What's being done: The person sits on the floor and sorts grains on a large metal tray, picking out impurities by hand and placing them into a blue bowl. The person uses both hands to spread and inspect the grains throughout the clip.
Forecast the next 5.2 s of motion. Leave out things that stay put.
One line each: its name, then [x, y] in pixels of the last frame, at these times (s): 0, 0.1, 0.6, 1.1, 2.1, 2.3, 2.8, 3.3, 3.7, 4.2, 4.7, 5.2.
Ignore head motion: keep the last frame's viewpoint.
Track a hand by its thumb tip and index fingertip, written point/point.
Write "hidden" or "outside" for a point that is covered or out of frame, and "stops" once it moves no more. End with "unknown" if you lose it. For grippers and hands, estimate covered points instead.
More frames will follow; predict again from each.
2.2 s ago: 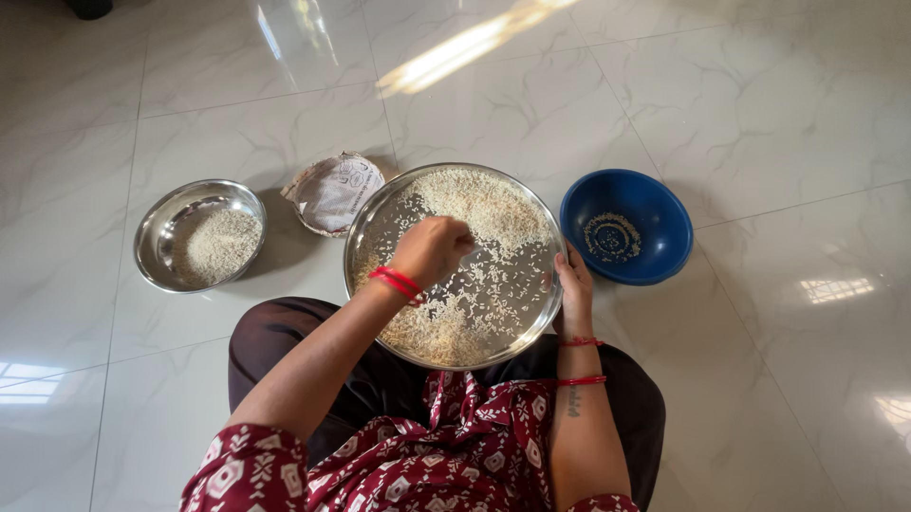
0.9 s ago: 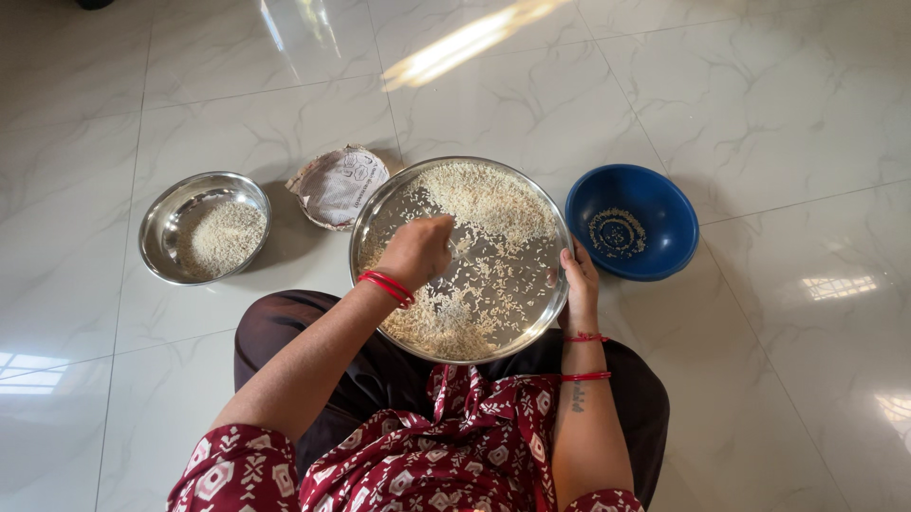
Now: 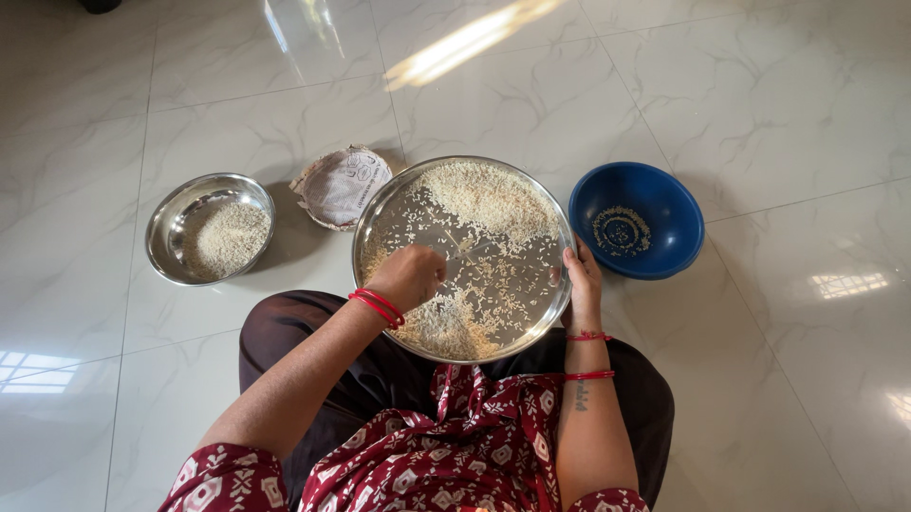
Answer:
left hand: [431, 272]/[436, 280] [429, 282]/[428, 291] [430, 276]/[431, 281] [436, 256]/[437, 260] [449, 253]/[453, 249] [449, 273]/[450, 276] [472, 284]/[479, 293] [453, 261]/[473, 253] [462, 271]/[475, 282] [424, 279]/[453, 277] [489, 329]/[511, 329] [416, 265]/[443, 249]

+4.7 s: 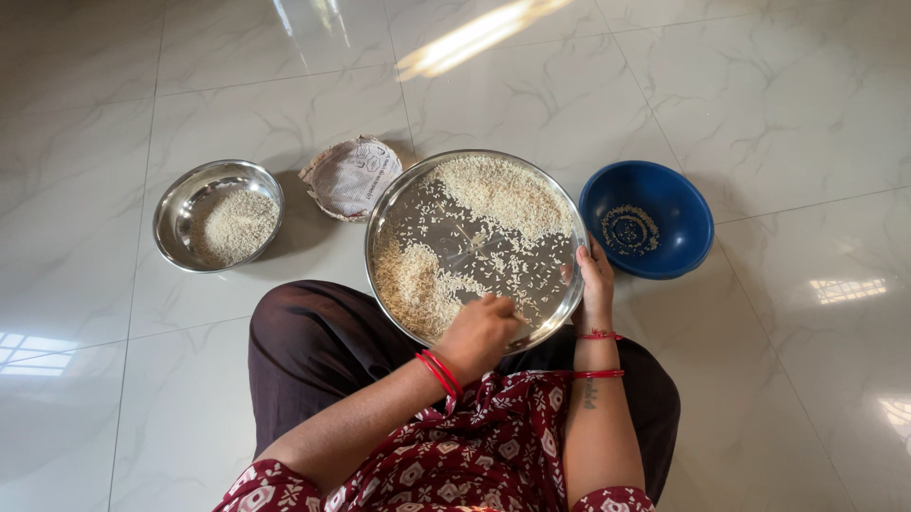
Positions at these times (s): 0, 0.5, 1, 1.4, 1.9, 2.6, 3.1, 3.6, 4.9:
left hand: [498, 329]/[519, 328] [426, 261]/[454, 246] [451, 287]/[479, 278] [452, 261]/[475, 249] [476, 265]/[479, 272] [469, 279]/[475, 281] [517, 299]/[523, 266] [559, 323]/[562, 276] [529, 250]/[539, 246]

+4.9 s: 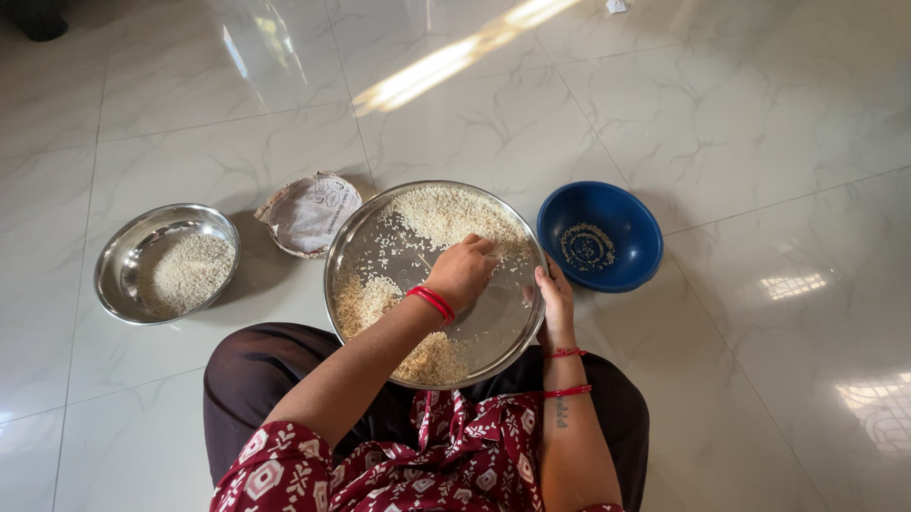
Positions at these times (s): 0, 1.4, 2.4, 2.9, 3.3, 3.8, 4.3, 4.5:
left hand: [487, 272]/[496, 268] [443, 286]/[472, 287] [426, 292]/[446, 294] [432, 313]/[442, 317] [427, 305]/[436, 312] [433, 311]/[444, 318] [432, 310]/[437, 315] [439, 309]/[440, 313]

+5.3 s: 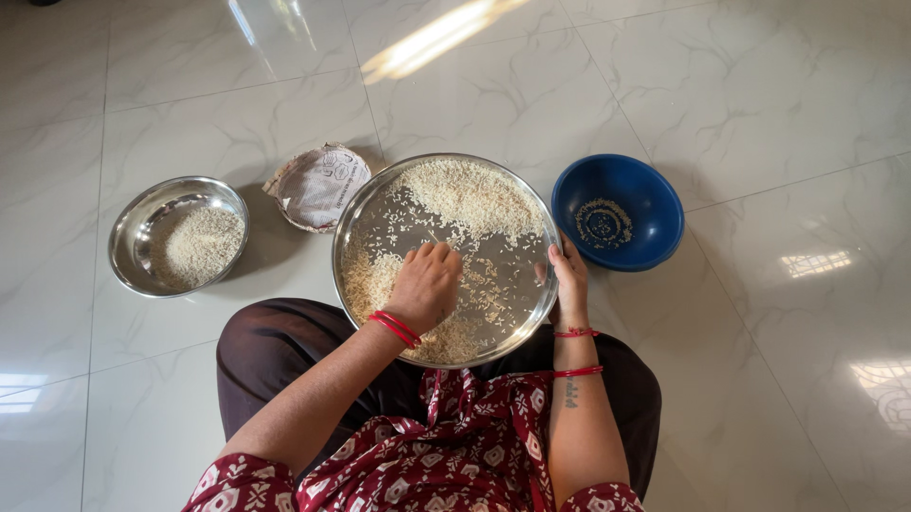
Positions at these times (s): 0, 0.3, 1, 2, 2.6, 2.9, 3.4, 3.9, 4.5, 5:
left hand: [442, 274]/[447, 273] [446, 280]/[447, 277] [452, 278]/[451, 278] [579, 223]/[594, 198] [499, 298]/[503, 290] [502, 301]/[504, 287] [560, 211]/[562, 189] [574, 451]/[568, 437] [440, 313]/[465, 316] [439, 277]/[459, 271]
right hand: [554, 245]/[551, 225] [554, 246]/[550, 225] [553, 245]/[550, 225] [555, 246]/[543, 243] [552, 248]/[549, 228] stops

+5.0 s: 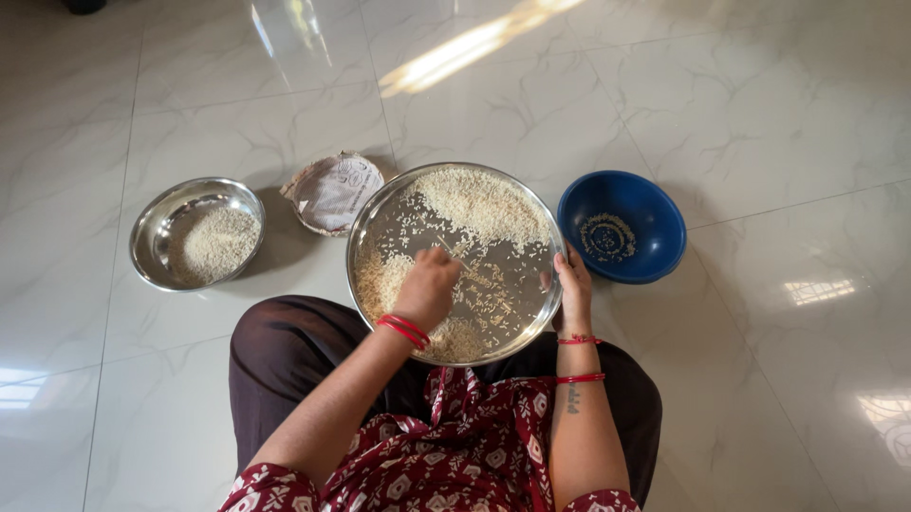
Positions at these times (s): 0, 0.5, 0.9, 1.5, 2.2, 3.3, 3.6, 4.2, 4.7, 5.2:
left hand: [445, 282]/[465, 277] [438, 256]/[450, 243] [467, 273]/[484, 250] [451, 273]/[464, 264] [475, 287]/[482, 287] [445, 286]/[453, 282] [480, 352]/[506, 346] [460, 299]/[482, 305] [470, 296]/[476, 303] [476, 295]/[474, 299]

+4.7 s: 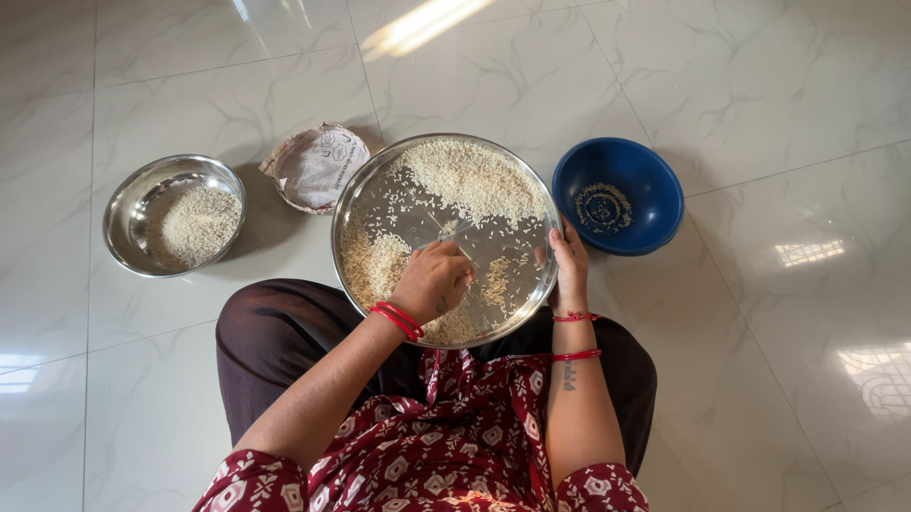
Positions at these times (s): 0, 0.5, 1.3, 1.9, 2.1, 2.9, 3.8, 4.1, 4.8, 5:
left hand: [461, 274]/[466, 281] [467, 273]/[464, 277] [477, 244]/[479, 237] [543, 254]/[546, 249] [610, 201]/[623, 181] [462, 249]/[474, 250] [545, 291]/[554, 247] [503, 327]/[516, 324] [537, 344]/[528, 289] [551, 331]/[535, 278]

